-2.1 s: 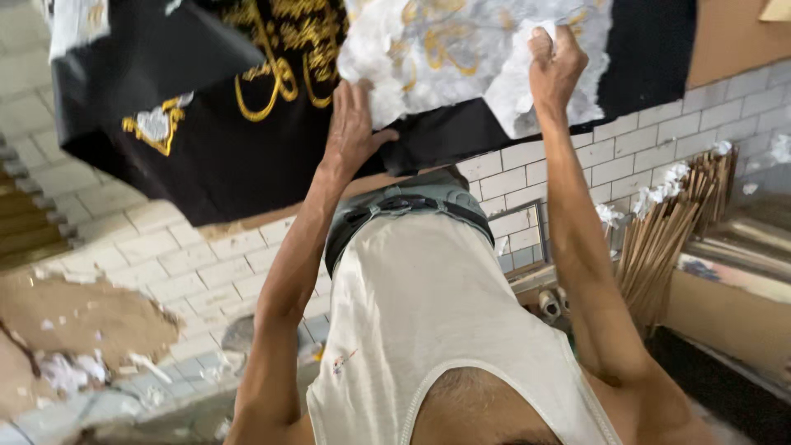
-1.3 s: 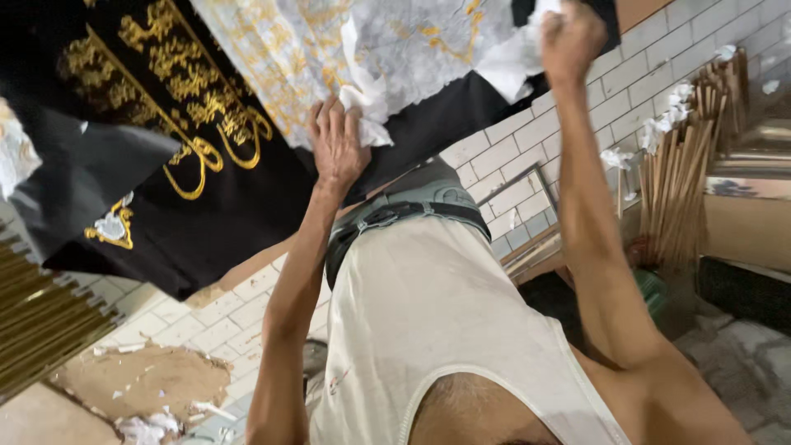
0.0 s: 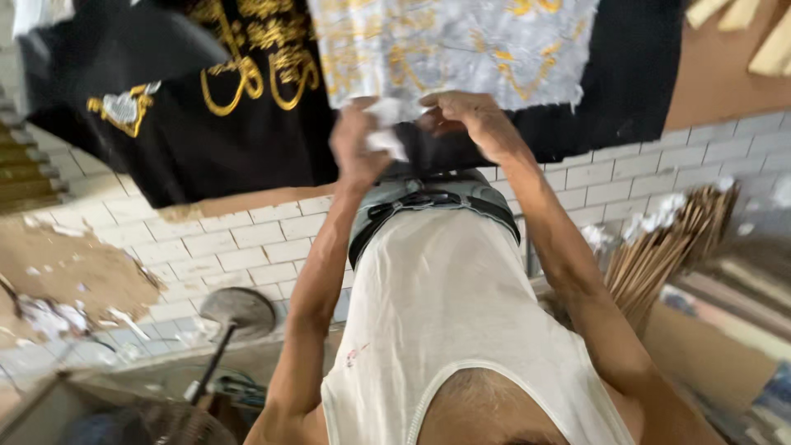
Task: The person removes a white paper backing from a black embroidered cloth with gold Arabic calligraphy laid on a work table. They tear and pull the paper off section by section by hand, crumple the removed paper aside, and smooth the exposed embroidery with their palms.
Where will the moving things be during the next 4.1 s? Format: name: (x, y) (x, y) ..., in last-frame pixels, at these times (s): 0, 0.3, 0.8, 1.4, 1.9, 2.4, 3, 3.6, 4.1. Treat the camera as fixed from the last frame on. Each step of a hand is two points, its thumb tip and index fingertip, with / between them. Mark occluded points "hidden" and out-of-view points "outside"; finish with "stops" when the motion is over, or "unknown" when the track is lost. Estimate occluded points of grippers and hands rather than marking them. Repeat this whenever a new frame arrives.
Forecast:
white paper backing sheet: (451, 49) (442, 48) (450, 36) (453, 23) (454, 28) (438, 35) (451, 23) (444, 29) (446, 20)
crumpled white paper scrap: (387, 127) (355, 157) (355, 149) (362, 146) (363, 148) (382, 114) (381, 101) (417, 111) (418, 109)
torn white paper piece: hidden hidden hidden hidden hidden hidden (475, 61) (460, 89) (487, 92)
left hand: (388, 138)/(375, 125) (364, 160)/(345, 118) (361, 155)/(321, 96) (359, 157)/(336, 99) (359, 157)/(352, 102) (378, 125)/(375, 79) (381, 111)/(373, 53) (416, 125)/(422, 60) (425, 124)/(424, 58)
right hand: (444, 110)/(434, 107) (369, 125)/(366, 96) (364, 115)/(368, 98) (378, 84)/(378, 84) (379, 66)/(382, 67) (393, 113)/(401, 69) (486, 40)/(491, 33) (448, 96)/(468, 68) (495, 57)/(503, 61)

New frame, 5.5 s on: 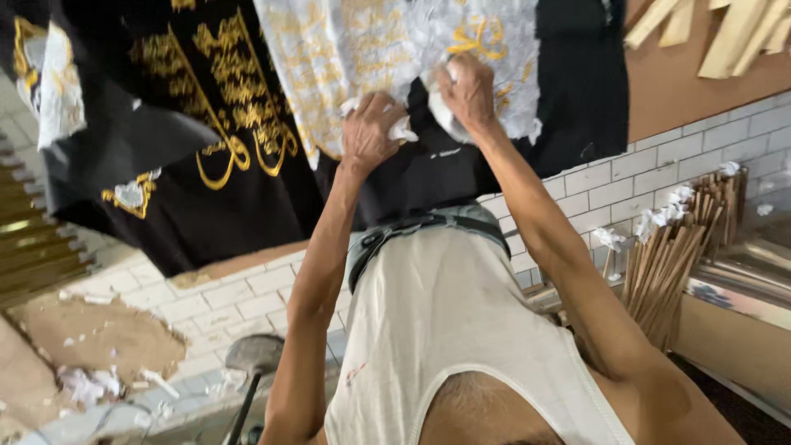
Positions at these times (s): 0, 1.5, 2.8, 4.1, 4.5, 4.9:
white paper backing sheet: (395, 62) (383, 66) (359, 60) stops
crumpled white paper scrap: (399, 129) (436, 150) (477, 141) (498, 151) stops
torn white paper piece: (445, 105) (605, 123) (536, 118) hidden hidden hidden
left hand: (399, 133)/(404, 111) (427, 161)/(453, 126) (483, 143)/(491, 108) (500, 162)/(514, 102) (500, 165)/(515, 101) (500, 169)/(523, 106)
right hand: (431, 72)/(448, 70) (595, 123)/(601, 118) (513, 98)/(519, 84) (524, 139)/(528, 128) (575, 94)/(575, 99) (524, 141)/(532, 148)

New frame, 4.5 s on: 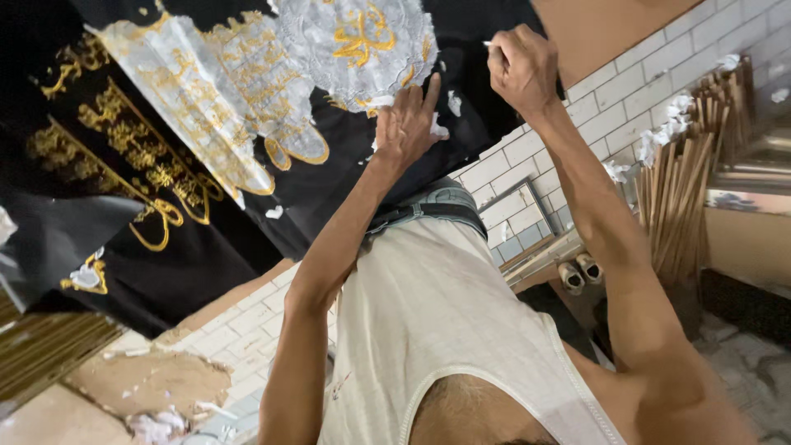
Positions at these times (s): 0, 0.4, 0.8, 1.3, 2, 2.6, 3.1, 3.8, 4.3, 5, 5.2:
black cloth with gold calligraphy: (334, 124) (334, 124) (334, 124) (334, 124) (334, 124) (334, 124) (334, 124) (334, 124) (334, 124) (312, 72) (308, 71)
white paper backing sheet: (266, 80) (266, 80) (266, 80) (266, 80) (266, 80) (266, 80) (282, 66) (274, 54) stops
crumpled white paper scrap: (438, 129) (439, 129) (418, 132) (456, 128) hidden hidden hidden hidden hidden hidden hidden
left hand: (443, 141)/(435, 73) (445, 144)/(448, 74) (422, 132)/(423, 114) (465, 145)/(459, 114) (390, 56)/outside (412, 11)/outside (405, 20)/outside (403, 20)/outside outside (439, 82)/(436, 50) (460, 91)/(447, 55)
right hand: (490, 50)/(492, 55) (458, 111)/(468, 116) (465, 133)/(464, 131) (479, 117)/(454, 112) (633, 158)/(656, 149) outside outside (442, 41)/(450, 50) (555, 183)/(562, 182) (492, 85)/(510, 73) (474, 96)/(487, 93)

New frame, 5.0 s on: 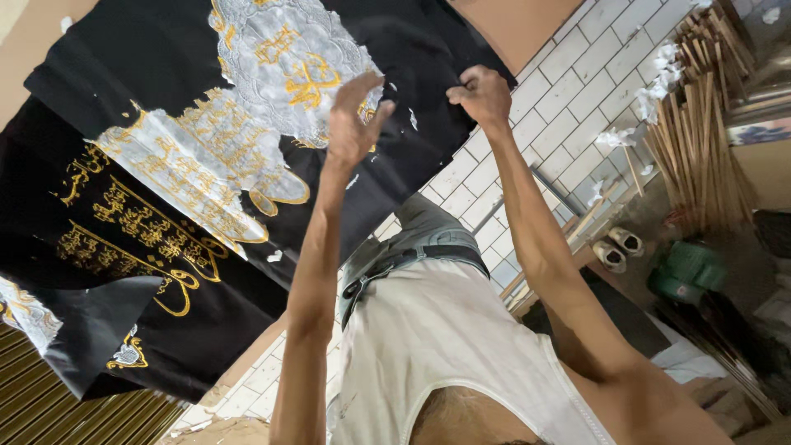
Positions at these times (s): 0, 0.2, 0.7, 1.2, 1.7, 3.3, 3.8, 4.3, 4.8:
black cloth with gold calligraphy: (272, 124) (265, 118) (137, 228) (120, 272) stops
white paper backing sheet: hidden hidden (296, 100) (296, 100) (296, 100) (270, 104) (255, 121) (255, 126) (246, 131)
torn white paper strip: hidden hidden hidden hidden hidden outside (376, 68) (381, 107) (439, 162)
left hand: (392, 101)/(380, 74) (412, 104)/(392, 76) (34, 368)/(33, 344) (66, 367)/(29, 355) (293, 29)/outside outside outside (337, 14)/outside (351, 49)/(339, 20)
right hand: (448, 90)/(462, 75) (430, 104)/(441, 98) (390, 122)/(387, 107) (355, 120)/(351, 98) outside outside (387, 79)/(371, 78) (370, 52)/(368, 44) (438, 109)/(409, 90)

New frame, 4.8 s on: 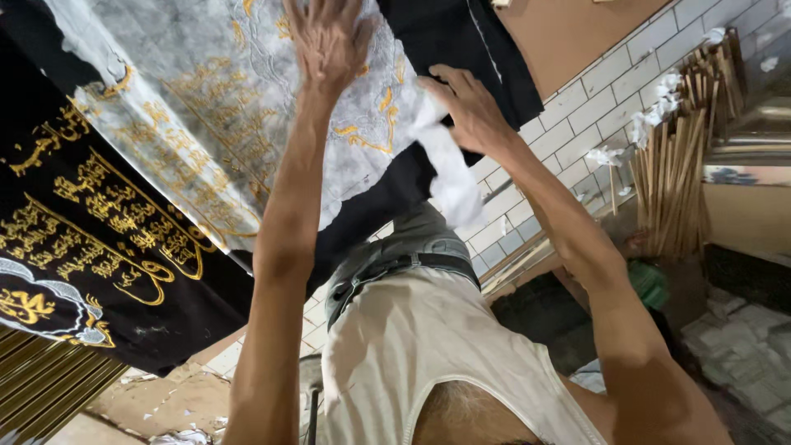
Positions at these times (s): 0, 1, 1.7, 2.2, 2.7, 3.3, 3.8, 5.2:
white paper backing sheet: (247, 105) (252, 118) (269, 139) (313, 164) (314, 163) (316, 159) (304, 176) (288, 161)
small white paper wad: hidden hidden (351, 228) (283, 271) (257, 255) (254, 246) hidden hidden
left hand: (377, 36)/(369, 0) (312, 166)/(317, 162) (349, 232)/(334, 228) (301, 269)/(292, 284) (271, 263)/(266, 245) (285, 243)/(259, 231) (290, 246)/(288, 225) (306, 228)/(303, 217)
right hand: (456, 118)/(431, 93) (411, 111)/(438, 70) (408, 147)/(399, 119) (352, 214)/(333, 199) (285, 237)/(274, 230) (304, 182)/(298, 185) (307, 222)/(296, 213) (402, 132)/(394, 125)

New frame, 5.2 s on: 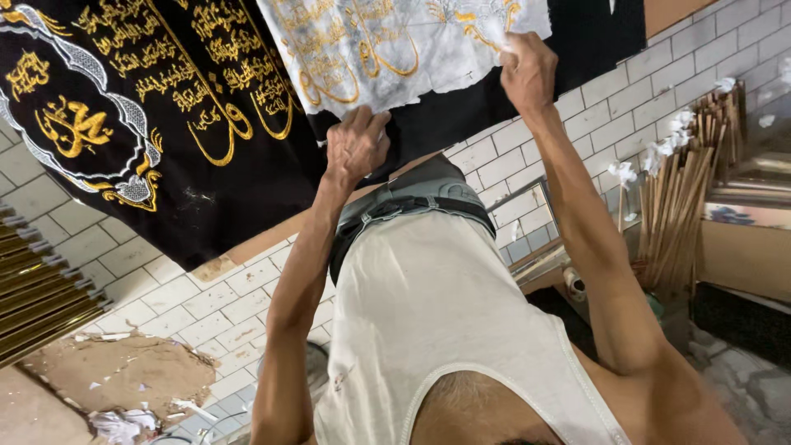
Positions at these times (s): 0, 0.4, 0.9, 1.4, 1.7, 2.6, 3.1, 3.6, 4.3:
white paper backing sheet: (395, 43) (395, 48) (400, 47) (395, 33) (397, 30) (400, 21) (412, 32) stops
small white paper wad: hidden hidden hidden hidden hidden (403, 127) (410, 120) (378, 143) (348, 152)
left hand: (382, 134)/(385, 118) (405, 126)/(420, 96) (407, 124)/(421, 93) (407, 122)/(420, 95) (407, 125)/(419, 97) (405, 124)/(418, 98) (412, 106)/(409, 83) (378, 117)/(380, 110) (343, 139)/(328, 117)
right hand: (503, 49)/(500, 37) (447, 97)/(445, 84) (450, 75)/(458, 77) (505, 68)/(508, 59) (460, 88)/(465, 77) (505, 62)/(516, 42) (476, 75)/(470, 71) (482, 83)/(483, 63) (354, 123)/(351, 88)

